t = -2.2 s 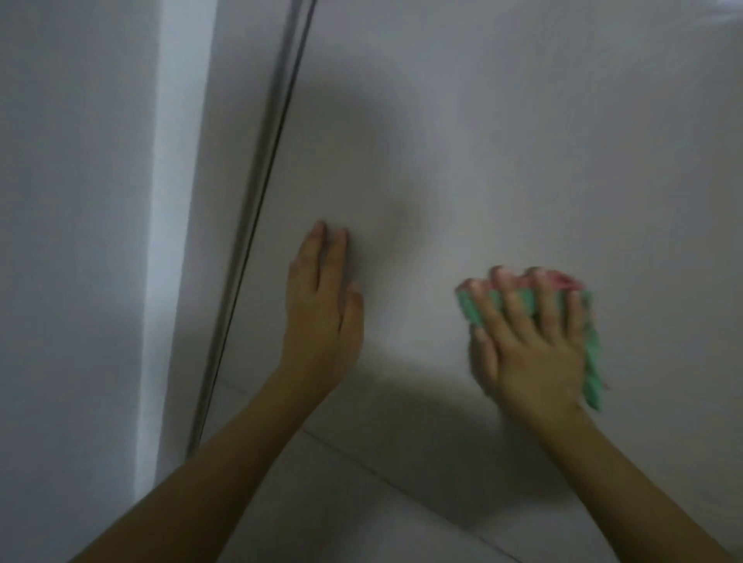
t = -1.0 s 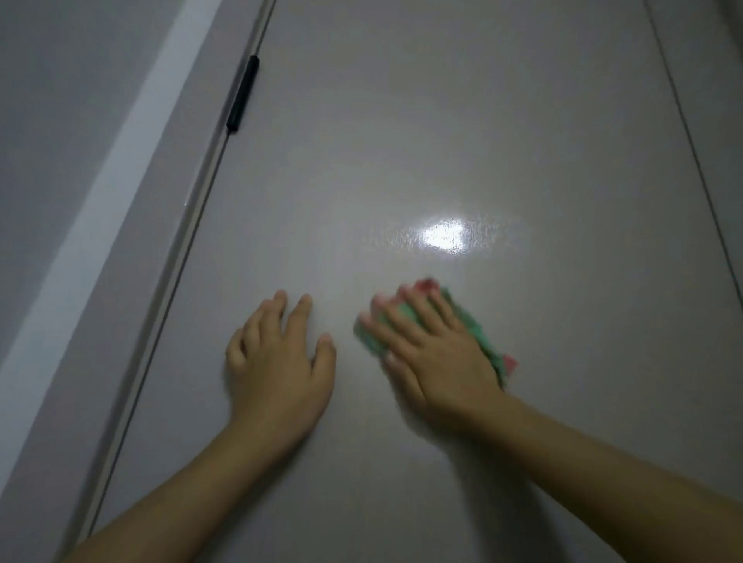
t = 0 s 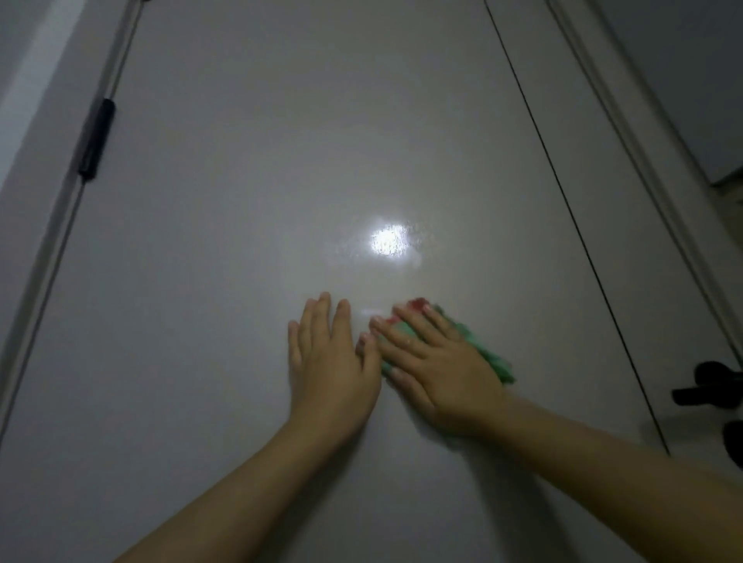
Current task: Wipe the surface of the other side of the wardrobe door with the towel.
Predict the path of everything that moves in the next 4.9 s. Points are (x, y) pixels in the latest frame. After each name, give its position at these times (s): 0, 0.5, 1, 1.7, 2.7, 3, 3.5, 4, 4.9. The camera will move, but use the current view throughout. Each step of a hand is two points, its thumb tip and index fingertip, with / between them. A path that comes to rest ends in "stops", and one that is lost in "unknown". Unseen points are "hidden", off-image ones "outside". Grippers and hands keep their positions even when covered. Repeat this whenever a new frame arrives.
green and pink towel: (434, 351) (492, 367) (557, 418) (648, 355) (623, 301) (649, 283) (645, 264) (629, 264) (696, 493)
left hand: (366, 326)/(338, 285) (376, 328)/(341, 290) (484, 338)/(456, 291) (546, 374)/(455, 295) (529, 337)/(455, 290) (527, 340)/(455, 291) (526, 341)/(454, 301) (525, 337)/(456, 289) (524, 354)/(468, 306)
right hand: (389, 364)/(371, 326) (451, 362)/(431, 323) (511, 400)/(500, 355) (619, 328)/(616, 291) (601, 277)/(617, 252) (633, 257)/(655, 243) (624, 231)/(648, 221) (607, 236)/(616, 221) (647, 461)/(628, 412)

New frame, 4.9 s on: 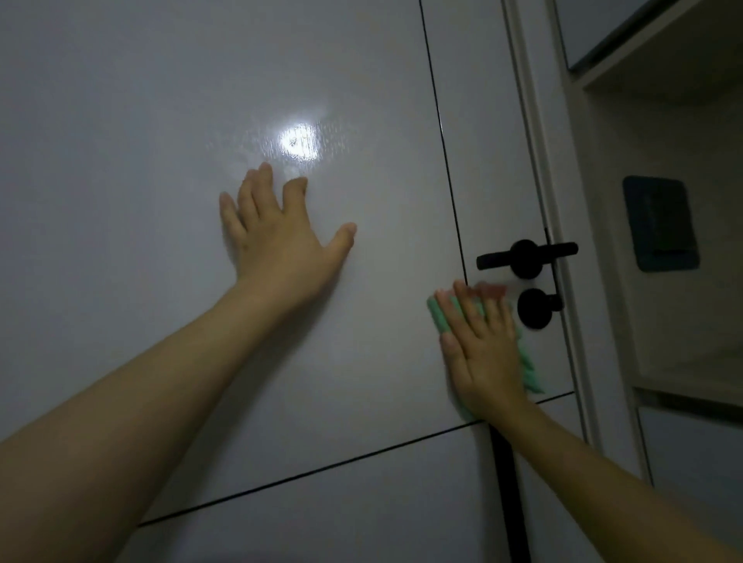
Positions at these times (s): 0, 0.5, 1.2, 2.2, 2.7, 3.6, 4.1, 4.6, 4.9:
green and pink towel: (482, 342) (502, 350) (401, 367) (94, 340) outside outside outside outside outside
left hand: (349, 222)/(298, 170) (341, 356)/(303, 296) (274, 367)/(265, 309) outside outside outside outside outside outside
right hand: (451, 321)/(447, 282) (476, 322)/(483, 286) (355, 372)/(340, 328) (36, 384)/outside outside outside outside outside outside

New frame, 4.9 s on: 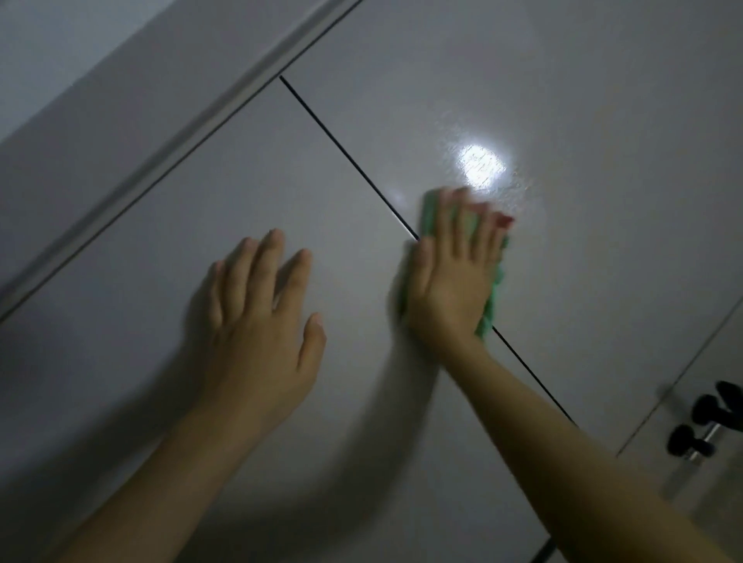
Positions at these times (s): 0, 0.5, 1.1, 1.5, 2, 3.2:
green and pink towel: (460, 258) (443, 339) (334, 402) (338, 320) (237, 384) outside
left hand: (312, 311)/(296, 251) (337, 336)/(297, 250) (234, 356)/(236, 289) (42, 440)/(40, 361) outside outside
right hand: (427, 238)/(453, 192) (406, 320)/(425, 273) (289, 410)/(278, 361) (287, 299)/(312, 249) (181, 372)/(193, 310) outside

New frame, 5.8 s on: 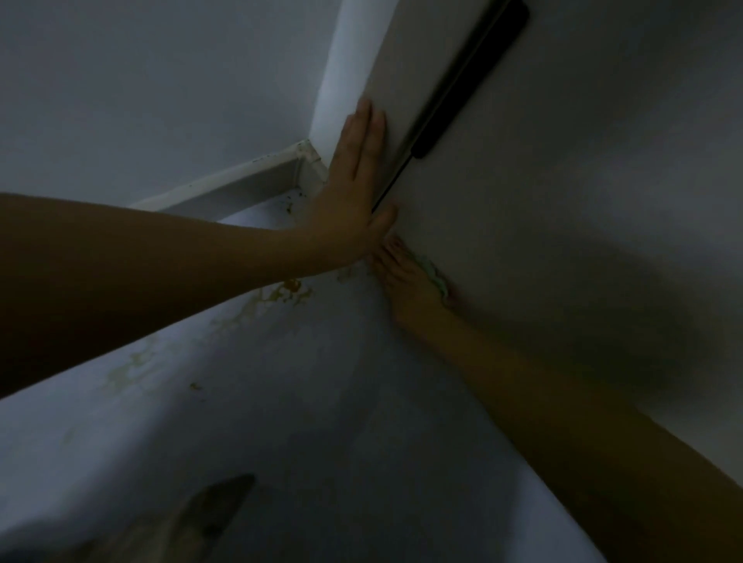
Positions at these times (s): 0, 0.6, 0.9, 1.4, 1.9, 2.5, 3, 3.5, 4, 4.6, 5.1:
green and pink towel: (420, 279) (508, 382) (482, 312) (525, 322) (547, 301) (559, 332) (510, 362) (558, 441) (578, 444) (520, 407) (646, 532)
left hand: (391, 194)/(369, 116) (412, 219)/(374, 153) (456, 242)/(423, 187) (432, 221)/(407, 183) (450, 210)/(430, 172) (460, 229)/(436, 191) (463, 282)/(441, 246) (481, 302)/(448, 264) (483, 310)/(450, 273) (503, 344)/(473, 312) (538, 369)/(494, 332)
right hand: (389, 297)/(369, 267) (483, 387)/(454, 351) (431, 316)/(411, 276) (492, 335)/(465, 287) (528, 315)/(507, 263) (531, 342)/(507, 294) (455, 378)/(448, 331) (525, 432)/(509, 395) (544, 454)/(512, 408) (490, 418)/(474, 382) (622, 546)/(575, 491)

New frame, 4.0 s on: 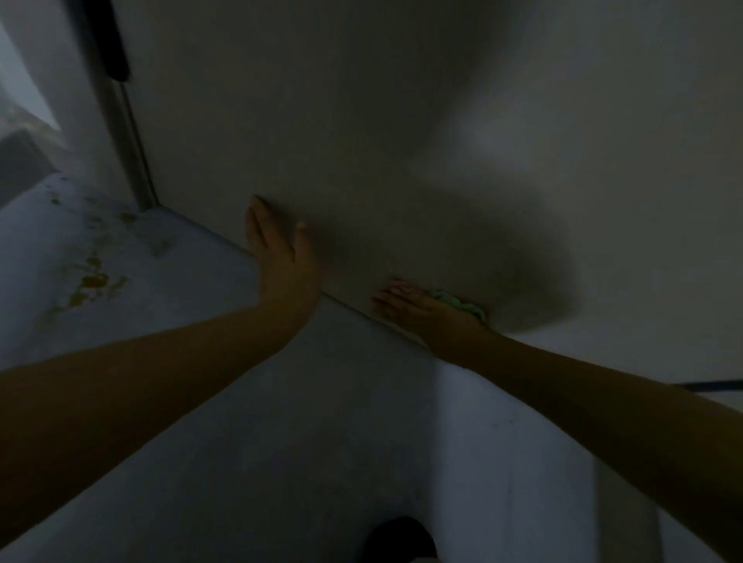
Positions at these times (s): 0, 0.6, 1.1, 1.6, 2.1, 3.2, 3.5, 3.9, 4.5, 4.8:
green and pink towel: (437, 305) (395, 299) (506, 347) (467, 320) (497, 274) (534, 333) (481, 323) (562, 369) (536, 375) (602, 364)
left hand: (295, 222)/(253, 200) (328, 247)/(296, 230) (365, 256)/(324, 241) (361, 258)/(326, 236) (340, 255)/(337, 239) (377, 282)/(360, 267) (417, 277)/(363, 266) (432, 277)/(370, 268) (461, 297)/(397, 287) (492, 296)/(421, 291)
right hand: (415, 326)/(380, 302) (374, 321)/(350, 296) (492, 366)/(453, 344) (439, 338)/(433, 325) (465, 274)/(435, 234) (508, 335)/(469, 309) (462, 340)/(437, 316) (532, 379)/(505, 353) (503, 376)/(478, 365) (554, 369)/(544, 338)

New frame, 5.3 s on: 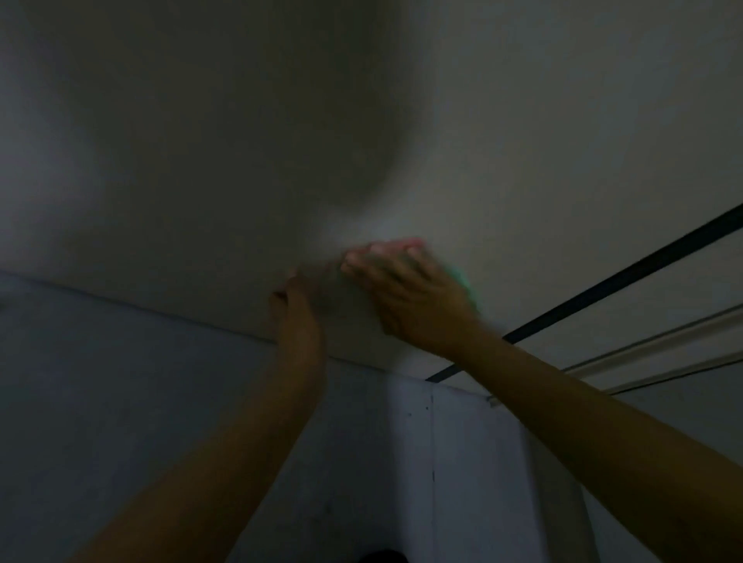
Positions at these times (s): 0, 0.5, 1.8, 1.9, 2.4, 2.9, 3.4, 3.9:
green and pink towel: (416, 281) (448, 230) outside outside hidden hidden hidden outside
left hand: (290, 266)/(294, 267) (323, 246)/(339, 248) outside outside outside unknown
right hand: (388, 284)/(353, 248) (405, 223)/(412, 167) outside outside unknown

